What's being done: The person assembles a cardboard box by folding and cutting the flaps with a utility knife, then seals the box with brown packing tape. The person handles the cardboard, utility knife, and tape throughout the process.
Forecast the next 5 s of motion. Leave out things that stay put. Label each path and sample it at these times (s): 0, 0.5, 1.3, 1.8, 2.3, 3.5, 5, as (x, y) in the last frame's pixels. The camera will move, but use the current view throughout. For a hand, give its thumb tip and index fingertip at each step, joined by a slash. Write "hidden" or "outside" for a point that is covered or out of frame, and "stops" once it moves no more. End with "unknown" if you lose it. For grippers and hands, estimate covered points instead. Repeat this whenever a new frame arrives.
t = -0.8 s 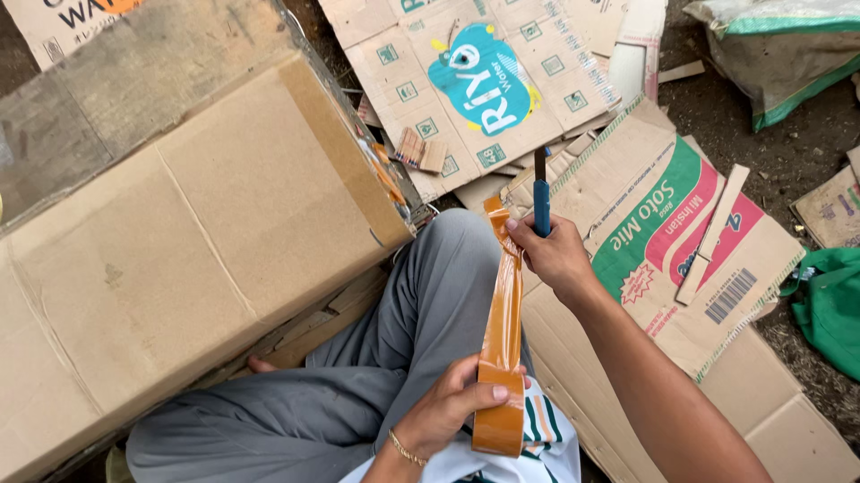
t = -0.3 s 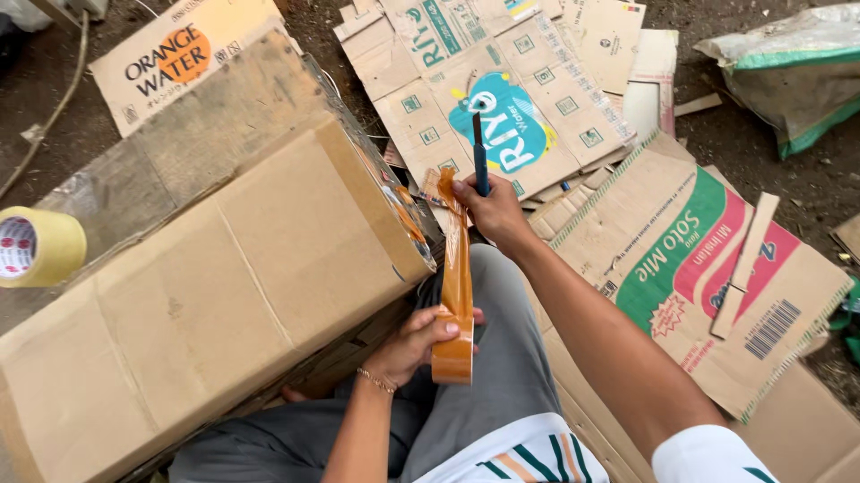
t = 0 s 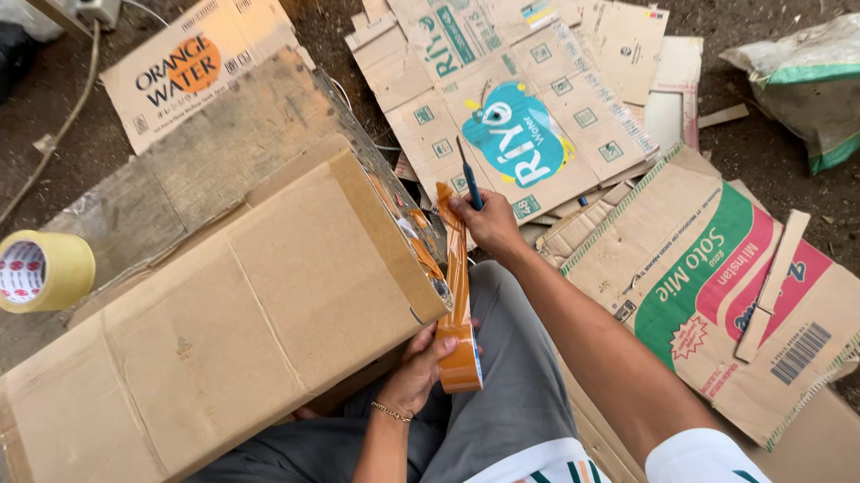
brown packing tape roll: (460, 360) (443, 370) (445, 348) (441, 352) (438, 350) (355, 463) (447, 447)
blue utility knife: (472, 184) (465, 204) (459, 192) (509, 313) (485, 303) (582, 325) (591, 395)
left hand: (452, 339)/(464, 315) (442, 345)/(448, 324) (436, 329)/(434, 312) (437, 322)/(436, 305) (436, 321)/(433, 304) (336, 461)/(384, 421) (449, 478)/(448, 383)
right hand: (453, 202)/(461, 214) (452, 227)/(465, 240) (467, 214)/(482, 205) (535, 336)/(526, 304) (521, 323)/(504, 299) (580, 334)/(593, 336) (641, 412)/(638, 394)

